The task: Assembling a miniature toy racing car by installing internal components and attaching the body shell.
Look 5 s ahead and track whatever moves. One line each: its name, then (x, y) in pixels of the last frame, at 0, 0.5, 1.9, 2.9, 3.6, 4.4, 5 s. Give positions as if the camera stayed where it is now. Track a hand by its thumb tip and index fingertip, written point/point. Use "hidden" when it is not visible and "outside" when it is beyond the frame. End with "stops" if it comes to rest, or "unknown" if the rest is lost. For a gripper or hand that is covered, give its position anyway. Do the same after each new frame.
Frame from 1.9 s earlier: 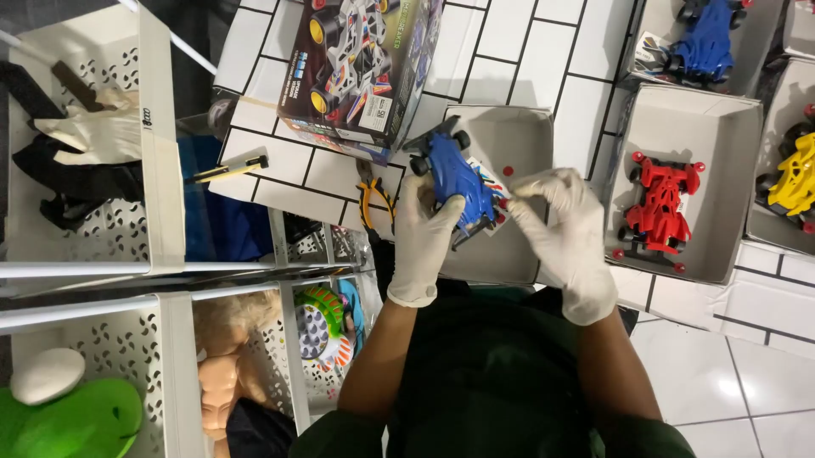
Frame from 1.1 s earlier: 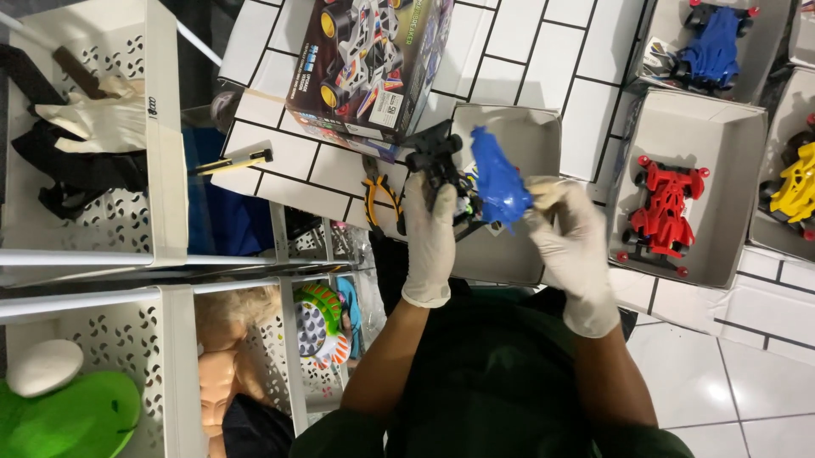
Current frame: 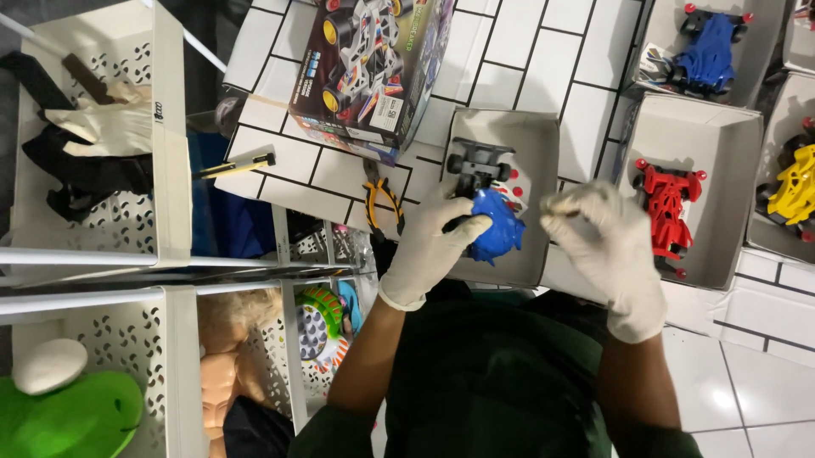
blue car body shell: (494, 226) (502, 245) (486, 215) (494, 228) stops
black car chassis: (475, 182) (488, 185) (474, 173) (454, 159) (472, 176) (473, 170) (449, 173)
left hand: (491, 216)/(476, 222) (502, 240)/(496, 236) (490, 211)/(482, 209) (453, 191)/(448, 148) (470, 217)/(457, 178) (469, 207)/(448, 169) (461, 208)/(460, 192)
right hand: (544, 214)/(551, 214) (514, 233)/(491, 214) (513, 205)/(516, 180) (540, 191)/(528, 179) (479, 187)/(498, 202) (501, 209)/(510, 187) (563, 183)/(559, 185)

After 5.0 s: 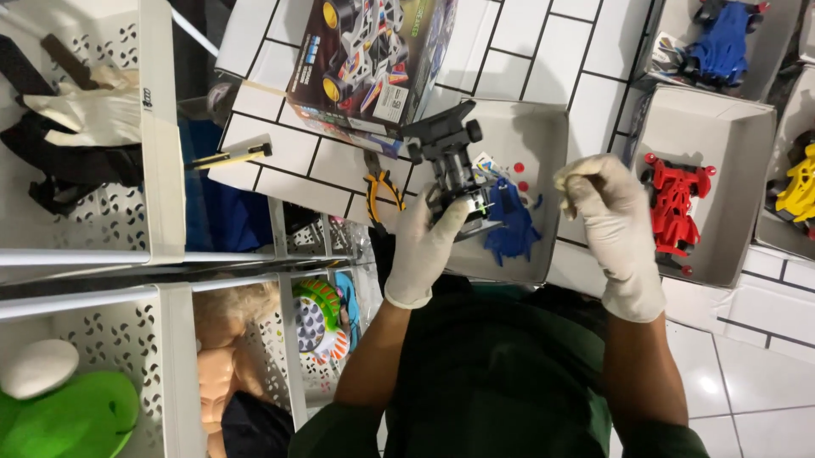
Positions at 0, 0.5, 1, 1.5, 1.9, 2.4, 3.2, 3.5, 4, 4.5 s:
black car chassis: (455, 168) (539, 146) (491, 183) (493, 164) stops
black toy wheel: hidden hidden hidden hidden (547, 198) (526, 205) (543, 196) (526, 167) stops
thin metal axle: hidden hidden hidden hidden hidden (501, 254) (508, 252) (503, 233) (508, 241) hidden
left hand: (467, 205)/(464, 187) (440, 196)/(447, 191) (500, 203)/(487, 197) (494, 191)/(480, 184) (492, 185)/(472, 172) (520, 215)/(513, 207) (514, 209)/(520, 199) (486, 202)/(497, 182) (511, 209)/(525, 186) (488, 199)/(494, 172)
right hand: (571, 178)/(567, 180) (546, 185)/(543, 197) (510, 199)/(522, 178) (553, 192)/(556, 181) (540, 197)/(546, 175) (518, 207)/(528, 193) (553, 183)/(535, 187) (509, 221)/(509, 202) (506, 248)/(509, 250) (527, 220)/(536, 193)

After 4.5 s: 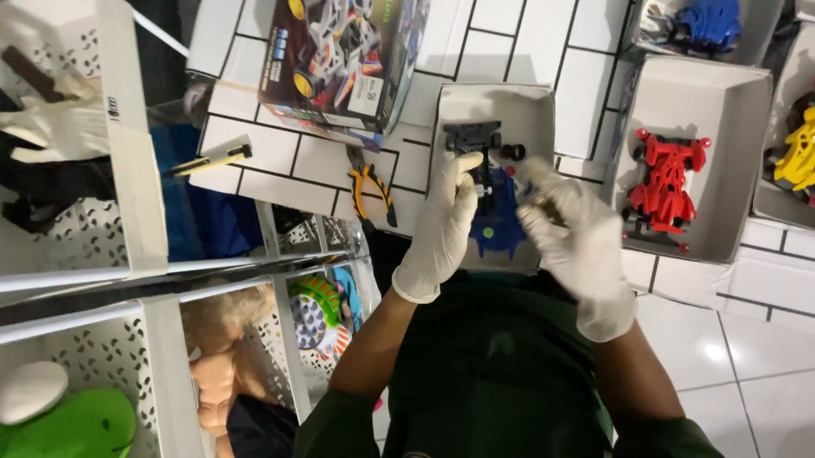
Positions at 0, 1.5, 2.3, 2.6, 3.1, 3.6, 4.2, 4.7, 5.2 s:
black rubber tire: hidden (531, 190) hidden hidden hidden hidden hidden (534, 167) (534, 167)
left hand: (471, 189)/(478, 159) (527, 204)/(524, 198) (470, 189)/(449, 179) (465, 179)/(459, 181) (476, 190)/(468, 175) (483, 172)/(462, 155) (490, 171)/(476, 146) (473, 162)/(463, 153) (478, 166)/(472, 153)
right hand: (516, 206)/(523, 178) (544, 183)/(542, 183) (497, 204)/(498, 189) (497, 206)/(492, 179) (480, 200)/(507, 160) (531, 178)/(531, 169) (511, 181)/(527, 194) (503, 210)/(503, 198) (483, 191)/(493, 186)

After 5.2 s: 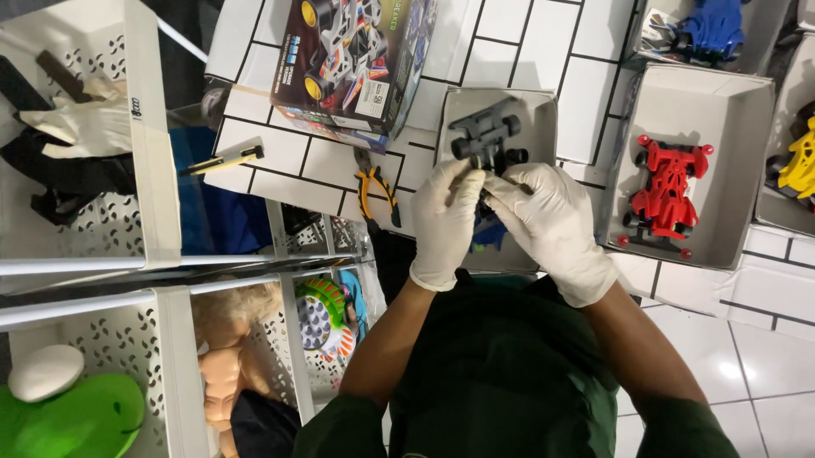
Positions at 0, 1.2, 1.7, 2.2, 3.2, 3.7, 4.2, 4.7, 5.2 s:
yellow-handled pliers: (372, 182) (372, 182) (372, 182) (372, 182) (333, 219) (467, 181) (485, 171) (576, 165) (561, 210)
small silver motor: hidden hidden (545, 183) (556, 173) (554, 179) (500, 218) (513, 218) (503, 200) (490, 184)
left hand: (484, 170)/(477, 156) (491, 169)/(484, 157) (479, 160)/(470, 156) (484, 153)/(476, 140) (337, 243)/(331, 205) (495, 242)/(488, 212) (511, 216)/(505, 200) (507, 201)/(497, 190) (494, 183)/(486, 170)
right hand: (487, 193)/(498, 188) (495, 181)/(507, 180) (527, 194)/(539, 170) (554, 179)/(555, 154) (545, 186)/(564, 172) (498, 227)/(514, 218) (546, 196)/(545, 193) (567, 192)/(567, 192) (547, 232)/(562, 233)

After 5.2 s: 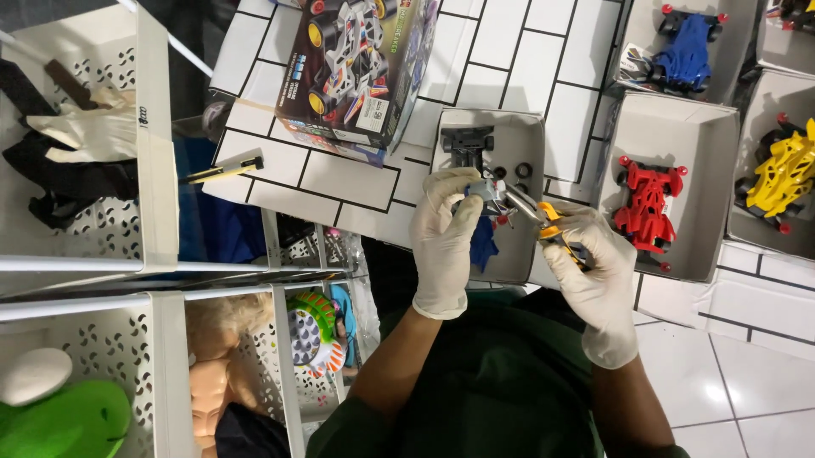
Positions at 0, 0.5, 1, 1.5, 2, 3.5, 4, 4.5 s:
black car chassis: (466, 153) (466, 153) (466, 153) (466, 153) (466, 153) (453, 177) (485, 184) (486, 203)
yellow-handled pliers: (548, 220) (557, 220) (523, 239) (602, 218) (450, 229) (358, 191) stops
small silver motor: (483, 193) (501, 190) (505, 195) (509, 199) (512, 203) hidden hidden hidden
left hand: (486, 193)/(479, 182) (501, 201)/(483, 164) (505, 187)/(510, 189) (536, 198)/(526, 165) (410, 178)/(448, 197) (456, 151)/(430, 135) (471, 182)/(467, 163) (489, 189)/(484, 179)
right hand: (535, 242)/(549, 243) (549, 234)/(565, 245) (517, 254)/(534, 262) (591, 239)/(604, 235) (461, 284)/(461, 258) (488, 241)/(515, 258) (506, 184)/(524, 161) (492, 181)/(499, 176)

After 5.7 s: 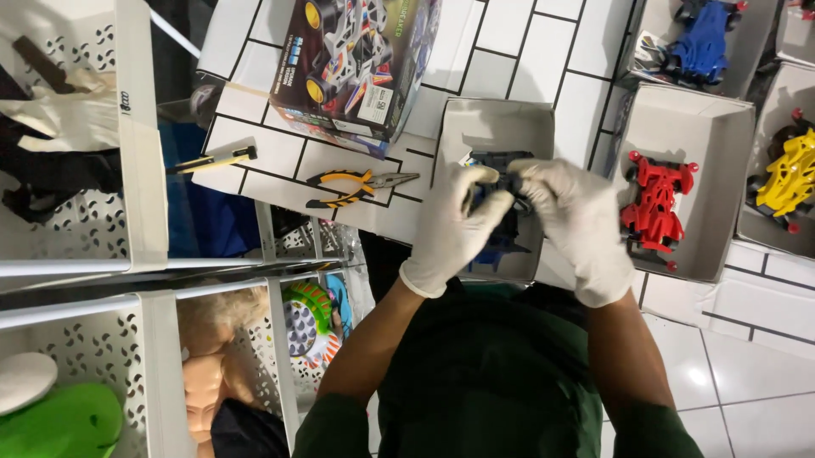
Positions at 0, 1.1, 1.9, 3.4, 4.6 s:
black car chassis: (499, 197) (498, 176) (498, 176) (498, 176) (502, 197)
left hand: (506, 198)/(494, 178) (495, 212)/(492, 199) (494, 205)/(485, 204) (487, 214)/(479, 211) (495, 204)/(490, 165)
right hand: (510, 182)/(516, 180) (480, 211)/(488, 203) (490, 198)/(495, 198) (491, 202)/(489, 199) (516, 181)/(530, 144)

